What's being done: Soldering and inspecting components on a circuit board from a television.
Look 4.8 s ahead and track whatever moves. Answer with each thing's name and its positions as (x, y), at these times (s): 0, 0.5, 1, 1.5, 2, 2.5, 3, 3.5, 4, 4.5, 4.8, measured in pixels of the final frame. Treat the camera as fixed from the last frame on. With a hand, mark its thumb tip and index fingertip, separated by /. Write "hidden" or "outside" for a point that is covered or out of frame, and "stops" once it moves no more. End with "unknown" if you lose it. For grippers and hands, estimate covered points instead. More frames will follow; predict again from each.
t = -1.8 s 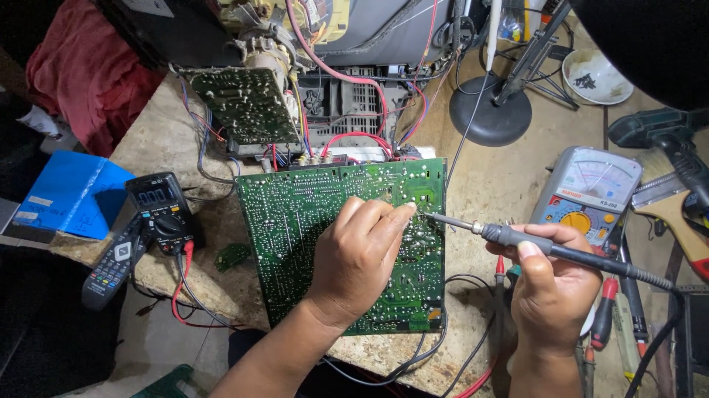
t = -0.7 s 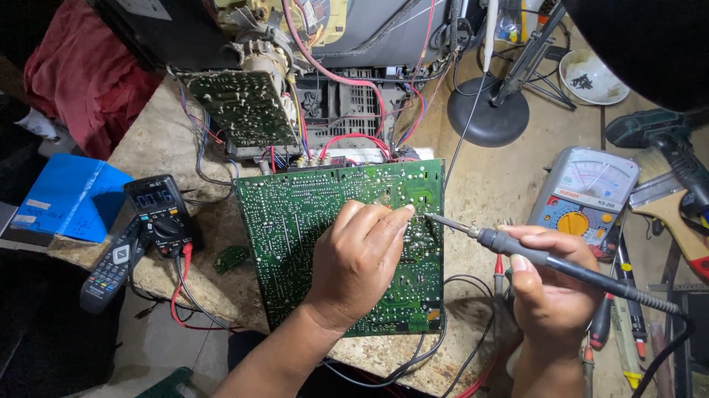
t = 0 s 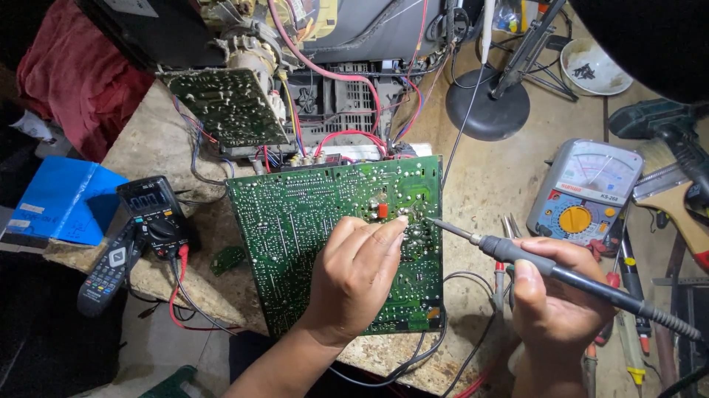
soldering iron with grey-black handle: (530, 260) (528, 257) (528, 257) (527, 255) (529, 257) (528, 253) (521, 263) (518, 281) (524, 293) (518, 287) (517, 286)
right hand: (523, 263)/(529, 251) (519, 259)/(525, 244) (520, 258)/(523, 243) (519, 260)/(524, 245) (523, 260)/(526, 246) (522, 258)/(526, 243) (510, 266)/(518, 254) (505, 283)/(510, 269) (508, 311)/(519, 283) (501, 291)/(508, 274) (502, 289)/(508, 274)

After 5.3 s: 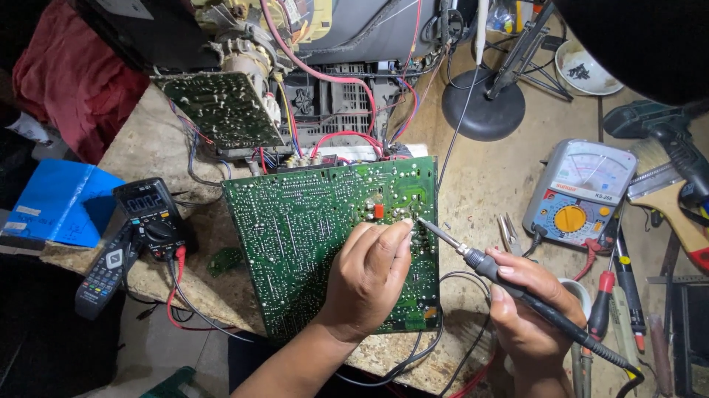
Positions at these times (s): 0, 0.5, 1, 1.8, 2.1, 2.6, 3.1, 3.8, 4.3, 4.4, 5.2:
soldering iron with grey-black handle: (510, 283) (513, 283) (539, 287) (532, 296) (519, 286) (515, 283) (514, 282) (521, 295) (503, 295) (501, 294) (509, 282)
left hand: (406, 238)/(407, 221) (407, 238)/(406, 223) (400, 239)/(399, 232) (394, 239)/(399, 229) (406, 237)/(408, 232) (411, 233)/(406, 220) (412, 232)/(408, 215) (392, 238)/(401, 231) (398, 238)/(396, 221) (398, 237)/(397, 218) (403, 232)/(405, 214)
right hand: (496, 286)/(503, 272) (500, 286)/(503, 270) (528, 299)/(541, 279) (528, 297)/(529, 278) (511, 284)/(515, 269) (508, 282)/(514, 266) (507, 282)/(513, 267) (518, 302)/(526, 281) (489, 297)/(499, 274) (489, 296)/(499, 273) (500, 286)/(505, 267)

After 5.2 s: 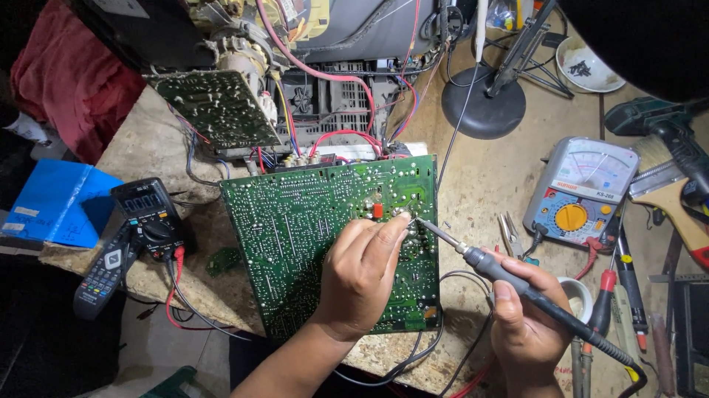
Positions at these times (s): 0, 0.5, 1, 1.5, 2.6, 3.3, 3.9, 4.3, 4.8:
soldering iron with grey-black handle: (510, 281) (509, 279) (515, 283) (511, 281) (576, 277) (520, 288) (511, 283) stops
left hand: (403, 231)/(404, 213) (405, 232)/(406, 214) (410, 235)/(406, 217) (411, 231)/(408, 213) (374, 260)/(394, 237) (396, 232)/(393, 224) (402, 227)/(397, 211) stops
right hand: (501, 285)/(506, 266) (502, 284)/(507, 264) (505, 287)/(511, 268) (500, 286)/(505, 267) (555, 269)/(576, 252) (509, 288)/(516, 270) (500, 287)/(505, 266) (501, 286)/(505, 267) (503, 291)/(510, 272)

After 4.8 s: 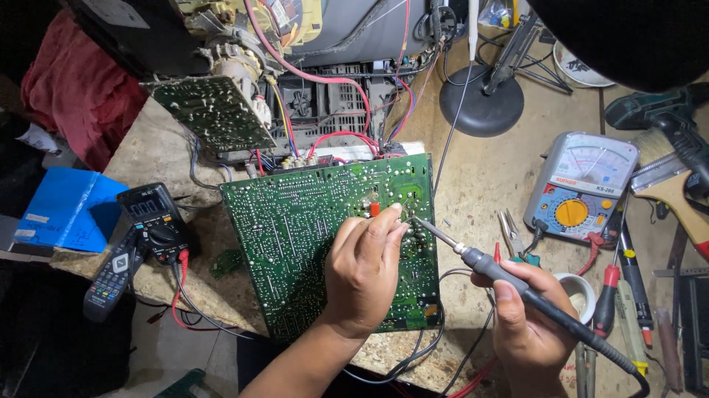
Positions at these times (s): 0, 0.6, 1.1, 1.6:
soldering iron with grey-black handle: (508, 282) (492, 306) stops
left hand: (403, 225)/(397, 207) (400, 235)/(400, 225) (402, 228)/(397, 217) (403, 228)/(397, 217)
right hand: (500, 286)/(507, 267) (470, 304)/(482, 290) (470, 312)/(480, 290) (476, 314)/(477, 293)

